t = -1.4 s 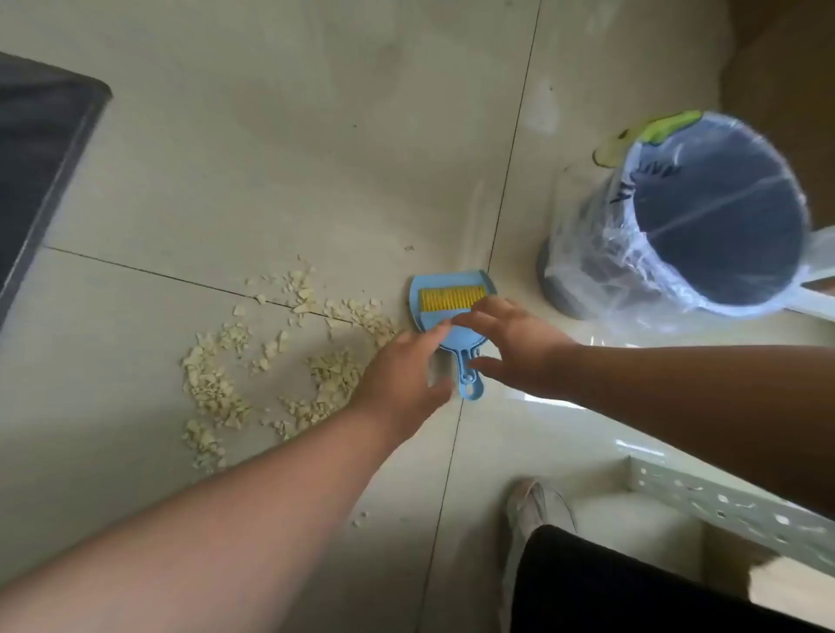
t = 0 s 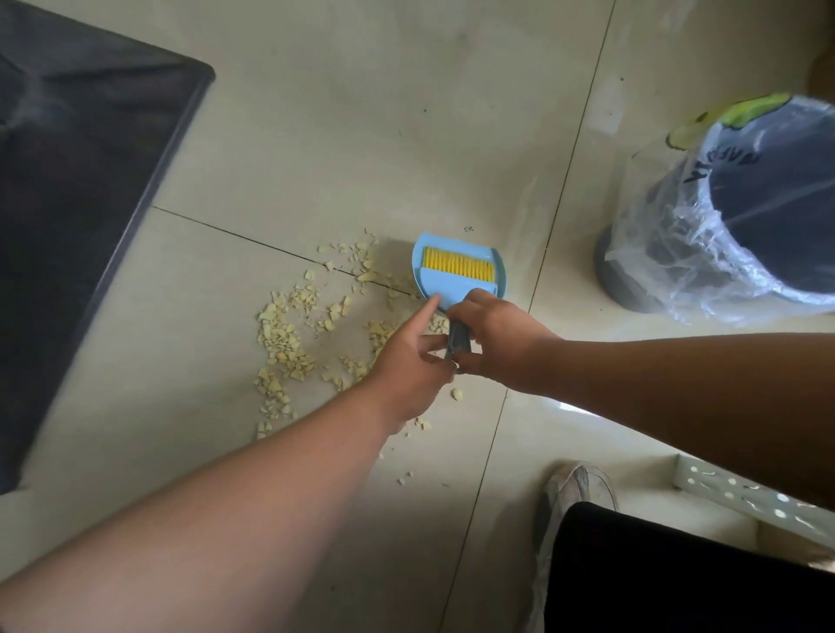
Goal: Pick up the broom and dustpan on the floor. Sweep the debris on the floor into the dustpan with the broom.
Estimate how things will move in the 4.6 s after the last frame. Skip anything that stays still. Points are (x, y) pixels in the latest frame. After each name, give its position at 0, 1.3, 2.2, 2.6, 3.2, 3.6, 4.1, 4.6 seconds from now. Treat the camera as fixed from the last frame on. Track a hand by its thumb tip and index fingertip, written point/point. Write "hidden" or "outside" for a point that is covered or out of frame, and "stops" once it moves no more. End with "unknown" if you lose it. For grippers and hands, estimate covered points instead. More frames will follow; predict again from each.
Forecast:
small blue dustpan: (459, 274) (437, 280) (438, 268) (438, 286) (408, 282) (393, 295) (399, 309) (290, 335)
blue hand broom with yellow bristles: (458, 279) (436, 287) (435, 274) (434, 287) (408, 296) (441, 281) (456, 293) (405, 294)
left hand: (447, 371)/(435, 297) (427, 384)/(438, 338) (419, 372)/(422, 324) (422, 375)/(429, 335) (409, 373)/(413, 328) (388, 361)/(383, 331) (342, 359)/(349, 344) (222, 388)/(217, 381)
right hand: (455, 353)/(449, 322) (431, 371)/(444, 325) (417, 357)/(439, 266) (422, 368)/(429, 309) (430, 336)/(424, 320) (471, 272)/(464, 280) (490, 289)/(491, 280) (447, 295)/(460, 314)

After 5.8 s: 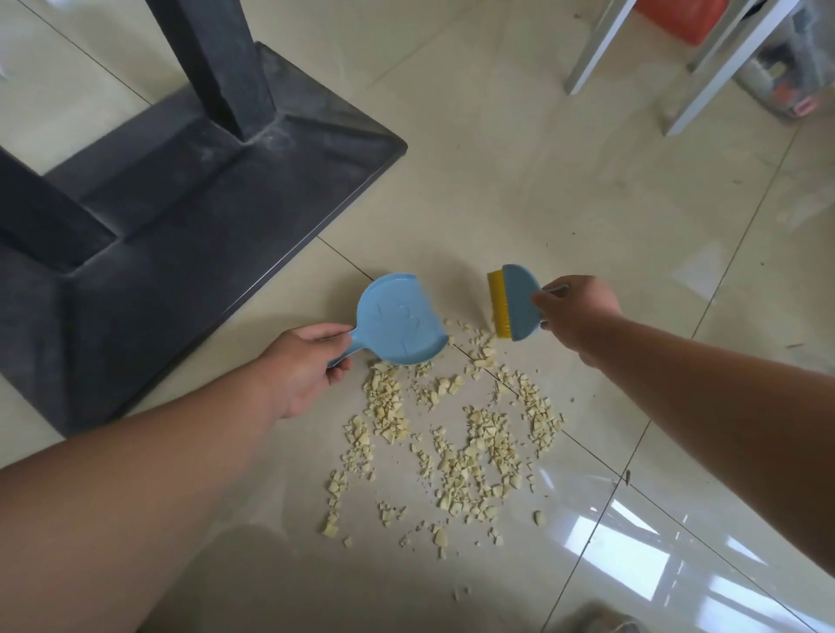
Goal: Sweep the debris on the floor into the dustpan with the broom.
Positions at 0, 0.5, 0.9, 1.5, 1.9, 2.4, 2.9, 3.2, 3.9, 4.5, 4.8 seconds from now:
small blue dustpan: (398, 320) (385, 289) (358, 306) (391, 316) (360, 297) (341, 314) (299, 325) (297, 323) (315, 327) (312, 331) (315, 338)
blue hand broom with yellow bristles: (515, 303) (511, 286) (462, 318) (423, 353) (445, 326) (428, 360) (406, 371) (374, 364) (443, 380) (367, 415) (334, 444)
pile of pale yellow flaky debris: (450, 440) (450, 440) (450, 440) (448, 444) (449, 439) (445, 443) (439, 443) (439, 440) (451, 445) (481, 404) (487, 413)
left hand: (348, 342)/(355, 332) (337, 298)/(349, 288) (303, 311)/(317, 300) (328, 315)/(350, 306) (298, 300)/(317, 288) (284, 325)/(297, 314) (241, 349)/(253, 332) (239, 346)/(250, 324) (254, 348)/(266, 325) (248, 356)/(260, 333) (254, 366)/(264, 344)
right hand: (540, 297)/(535, 303) (540, 288)/(519, 290) (490, 323)/(481, 340) (471, 360)/(431, 358) (477, 333)/(457, 325) (464, 373)/(440, 368) (440, 368)/(423, 373) (410, 363)/(397, 363) (476, 380)/(473, 384) (399, 411)/(396, 416) (367, 437)/(359, 441)

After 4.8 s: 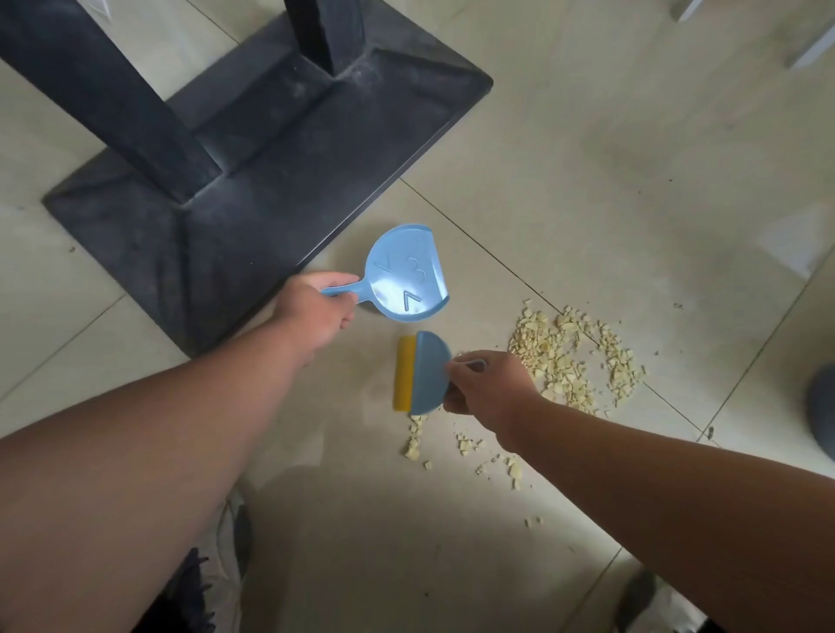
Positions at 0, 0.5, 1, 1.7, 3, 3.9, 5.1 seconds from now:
small blue dustpan: (404, 274) (405, 307) (383, 339) (386, 337) (429, 367) (412, 380) (503, 389)
blue hand broom with yellow bristles: (423, 373) (499, 376) (407, 430) (453, 445) (521, 459) (537, 506) (655, 409)
pile of pale yellow flaky debris: (555, 365) (558, 389) (540, 386) (543, 378) (551, 367) (554, 377) (571, 385)
left hand: (349, 296)/(357, 277) (354, 332)/(356, 318) (332, 363)/(333, 347) (335, 362)/(339, 346) (395, 406)/(382, 417) (359, 403)/(361, 412) (440, 398)/(443, 411)
right hand: (454, 369)/(446, 373) (532, 374)/(528, 374) (439, 425)/(432, 432) (484, 433)/(483, 436) (550, 439)/(551, 441) (553, 477)/(557, 482) (701, 406)/(702, 408)

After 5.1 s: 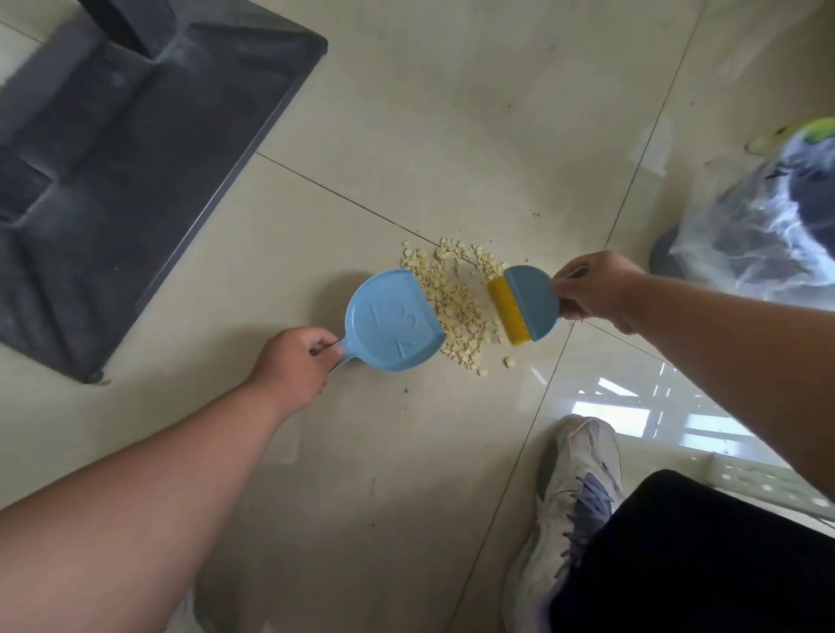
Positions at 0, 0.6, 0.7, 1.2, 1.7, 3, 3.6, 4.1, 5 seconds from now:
small blue dustpan: (391, 322) (356, 306) (333, 300) (287, 296) (313, 316) (311, 330) (314, 317) (307, 322) (303, 323)
blue hand broom with yellow bristles: (524, 304) (606, 298) (599, 298) (568, 314) (520, 325) (546, 276) (511, 265) (491, 250) (448, 247)
pile of pale yellow flaky debris: (454, 300) (454, 300) (454, 300) (454, 300) (438, 303) (432, 300) (429, 299) (427, 299) (423, 308)
left hand: (337, 346)/(341, 356) (299, 337)/(312, 341) (275, 334)/(292, 336) (226, 326)/(241, 334) (246, 333)/(260, 346) (251, 349)/(266, 353) (262, 339)/(271, 344) (251, 342)/(259, 353) (253, 344)/(261, 349)
right hand: (556, 290)/(558, 292) (650, 293)/(637, 299) (642, 294)/(631, 299) (599, 303)/(587, 311) (551, 312)/(538, 321) (580, 264)/(569, 270) (540, 250)/(530, 258) (521, 236)/(511, 250) (475, 227)/(466, 239)

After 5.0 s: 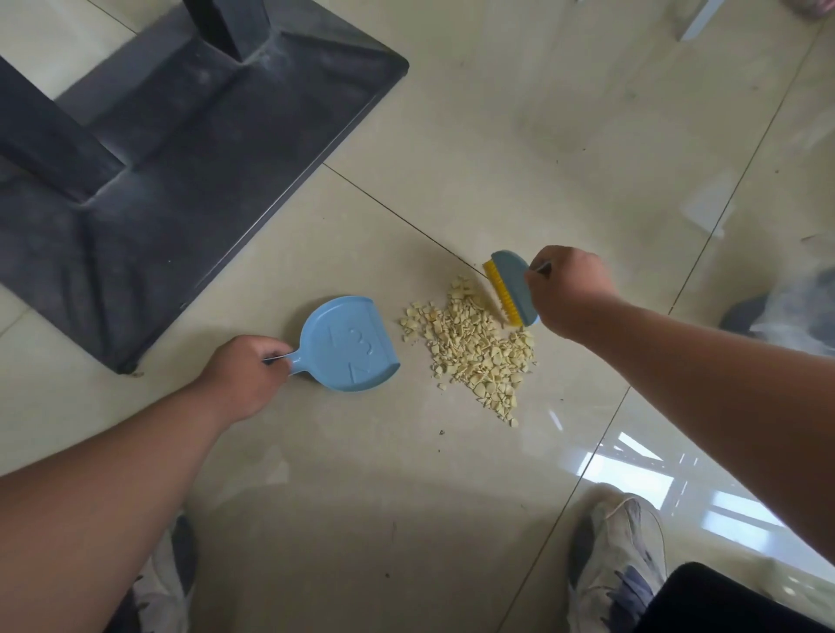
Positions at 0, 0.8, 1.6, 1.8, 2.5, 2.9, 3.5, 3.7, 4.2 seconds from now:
small blue dustpan: (346, 345) (367, 343) (357, 333) (350, 338) (351, 343) (345, 351) (353, 360) (364, 357) (381, 360)
blue hand broom with yellow bristles: (511, 288) (453, 289) (418, 296) (428, 319) (417, 312) (420, 326) (437, 346) (444, 326) (515, 418)
pile of pale yellow flaky debris: (475, 348) (471, 353) (467, 355) (470, 361) (469, 363) (466, 365) (474, 372) (476, 366) (482, 350)
left hand: (292, 359)/(300, 366) (304, 358)/(309, 373) (299, 345)/(305, 349) (293, 349)/(298, 353) (295, 353)/(303, 353) (290, 357)/(298, 355) (296, 366)/(306, 364) (308, 361)/(316, 361) (325, 364)/(334, 364)
right hand: (545, 273)/(532, 283) (482, 276)/(474, 291) (447, 298)/(440, 303) (458, 316)/(450, 320) (446, 315)/(437, 316) (453, 320)/(440, 323) (466, 349)/(454, 341) (477, 324)/(470, 320) (536, 409)/(537, 397)

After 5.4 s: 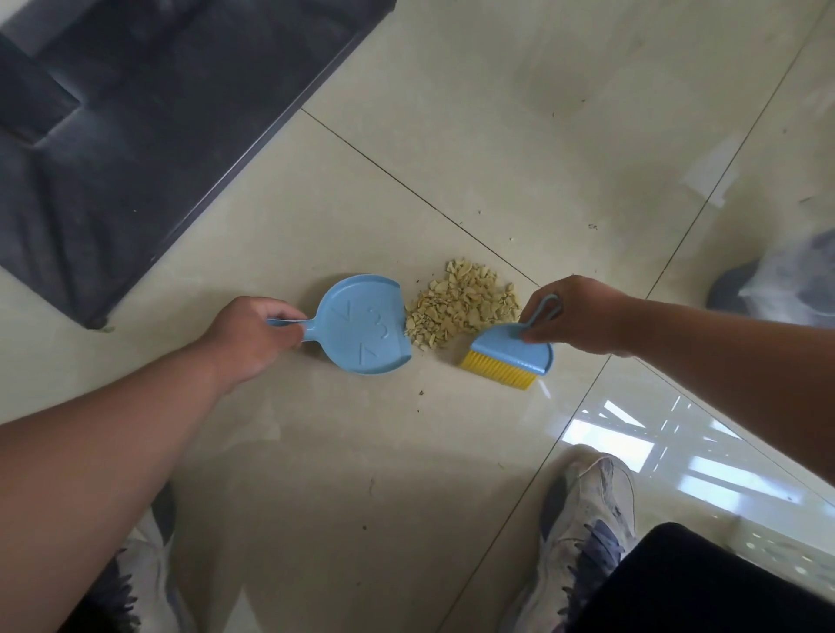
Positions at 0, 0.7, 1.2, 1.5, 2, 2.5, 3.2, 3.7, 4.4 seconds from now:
small blue dustpan: (361, 325) (365, 320) (379, 317) (384, 316) (393, 315) (405, 316) (384, 316) (425, 277) (627, 224)
blue hand broom with yellow bristles: (509, 355) (550, 268) (535, 282) (526, 285) (502, 291) (465, 295) (462, 290) (528, 256) (780, 202)
pile of pale yellow flaky debris: (461, 304) (464, 308) (466, 307) (465, 308) (461, 310) (441, 314) (406, 312) (447, 270) (632, 223)
left hand: (304, 326)/(313, 324) (304, 330)/(311, 336) (318, 323)/(329, 327) (322, 323)/(333, 326) (331, 323)/(342, 325) (346, 322)/(356, 327) (325, 320)/(334, 324) (350, 285)/(361, 293) (518, 213)/(541, 213)
right hand: (523, 341)/(527, 327) (573, 252)/(581, 250) (554, 266)/(550, 267) (544, 270)/(540, 270) (522, 273)/(517, 277) (486, 278)/(478, 280) (486, 269)/(486, 275) (560, 230)/(564, 230) outside

